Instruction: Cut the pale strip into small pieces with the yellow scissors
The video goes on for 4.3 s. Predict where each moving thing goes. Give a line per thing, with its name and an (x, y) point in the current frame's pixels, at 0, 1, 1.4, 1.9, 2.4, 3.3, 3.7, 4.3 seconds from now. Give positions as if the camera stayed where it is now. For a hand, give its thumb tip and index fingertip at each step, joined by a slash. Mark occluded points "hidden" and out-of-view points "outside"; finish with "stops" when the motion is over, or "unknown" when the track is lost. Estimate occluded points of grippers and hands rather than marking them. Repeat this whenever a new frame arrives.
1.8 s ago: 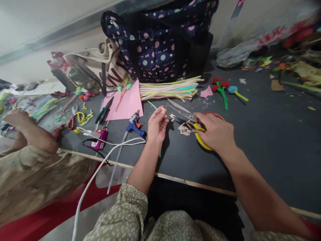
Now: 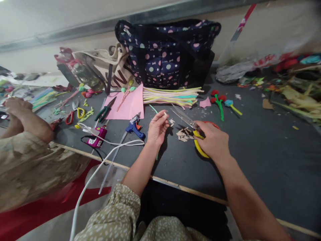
yellow and red handled scissors: (195, 128) (194, 131) (194, 130) (193, 130) (191, 131) (191, 132) (199, 125) (201, 123)
left hand: (168, 116)/(165, 111) (166, 116)/(165, 113) (166, 116)/(165, 113) (167, 116)/(166, 113) (168, 117)/(165, 113) (167, 116)/(165, 114) (166, 116)/(165, 111) (161, 114)/(156, 109)
right hand: (196, 134)/(195, 122) (197, 134)/(193, 125) (197, 133)/(193, 125) (196, 133)/(192, 125) (194, 134)/(190, 125) (193, 135)/(189, 128) (200, 133)/(197, 120) (202, 131)/(200, 121)

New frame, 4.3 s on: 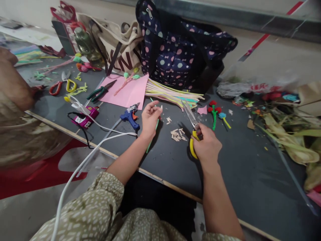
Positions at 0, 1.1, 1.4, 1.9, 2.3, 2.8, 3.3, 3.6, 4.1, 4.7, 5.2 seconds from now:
yellow and red handled scissors: (196, 127) (198, 128) (199, 128) (199, 128) (199, 127) (198, 128) (197, 128) (197, 128) (191, 130) (185, 132) (185, 132)
small pale strip: hidden hidden hidden hidden hidden hidden hidden (176, 120) (170, 112) (168, 109) (168, 109)
left hand: (162, 109)/(158, 103) (166, 122)/(171, 116) (173, 126)/(175, 127) (172, 132)/(173, 132) (174, 130)/(175, 131) (172, 124)/(171, 125) (174, 129)/(173, 130) (177, 119)/(174, 121) (171, 114)/(169, 110) (171, 113)/(167, 109) (170, 114)/(166, 109)
right hand: (195, 135)/(196, 125) (196, 134)/(197, 126) (197, 134)/(198, 126) (197, 133)/(198, 126) (197, 134)/(198, 126) (197, 134)/(198, 126) (197, 134)/(197, 125) (195, 134)/(197, 125) (192, 135)/(191, 125) (190, 136)/(185, 128) (189, 135)/(185, 127)

